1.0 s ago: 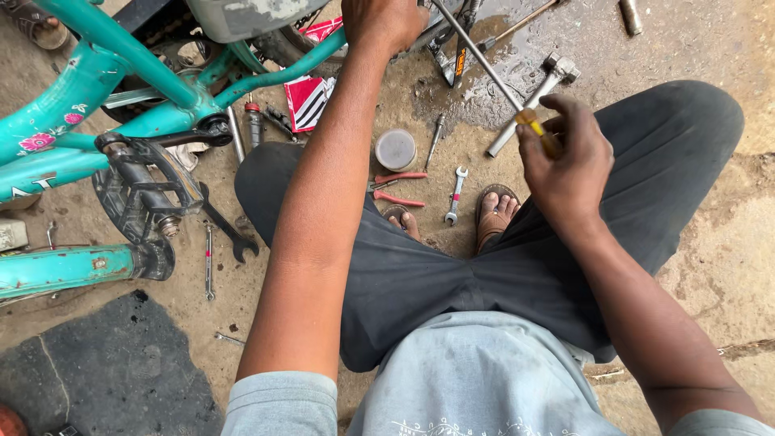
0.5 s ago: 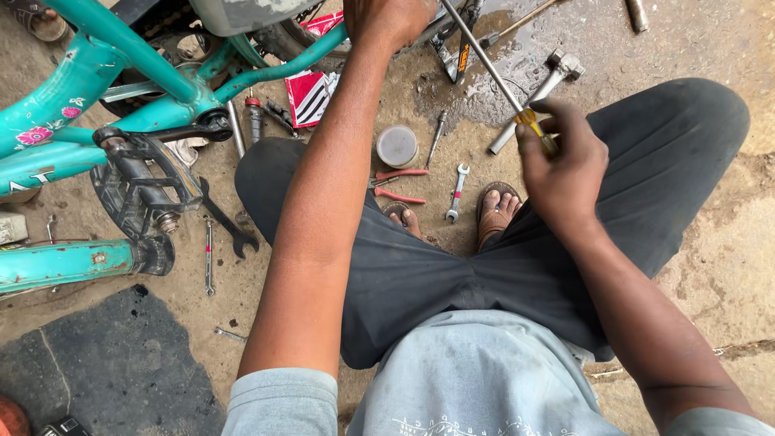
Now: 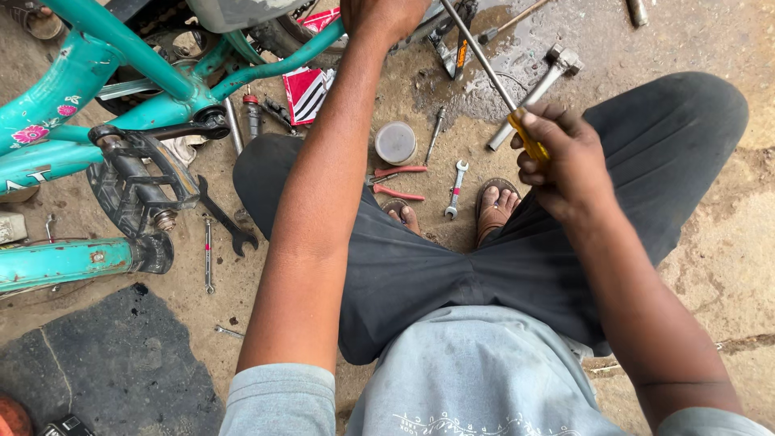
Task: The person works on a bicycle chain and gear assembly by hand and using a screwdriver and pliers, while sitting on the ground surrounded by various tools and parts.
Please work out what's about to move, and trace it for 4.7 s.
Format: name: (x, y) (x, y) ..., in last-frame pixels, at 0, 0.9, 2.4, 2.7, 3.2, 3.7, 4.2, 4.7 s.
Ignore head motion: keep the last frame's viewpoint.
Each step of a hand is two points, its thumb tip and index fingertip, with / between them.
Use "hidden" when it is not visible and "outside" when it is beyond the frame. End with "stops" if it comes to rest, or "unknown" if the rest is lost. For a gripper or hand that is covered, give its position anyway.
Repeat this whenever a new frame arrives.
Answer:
yellow-handled screwdriver: (499, 87) (497, 95) (503, 94) (503, 90) (495, 92) (497, 89) (489, 84) (462, 167)
black bicycle pedal and crank: (142, 180) (142, 180) (142, 180) (142, 180) (142, 180) (142, 180) (142, 180) (103, 193)
right hand: (521, 127)/(529, 111) (519, 133)/(529, 115) (513, 130)/(528, 106) (525, 118)/(536, 97) (514, 131)/(523, 112) (513, 137)/(525, 107) (508, 138)/(512, 119) (482, 195)/(464, 169)

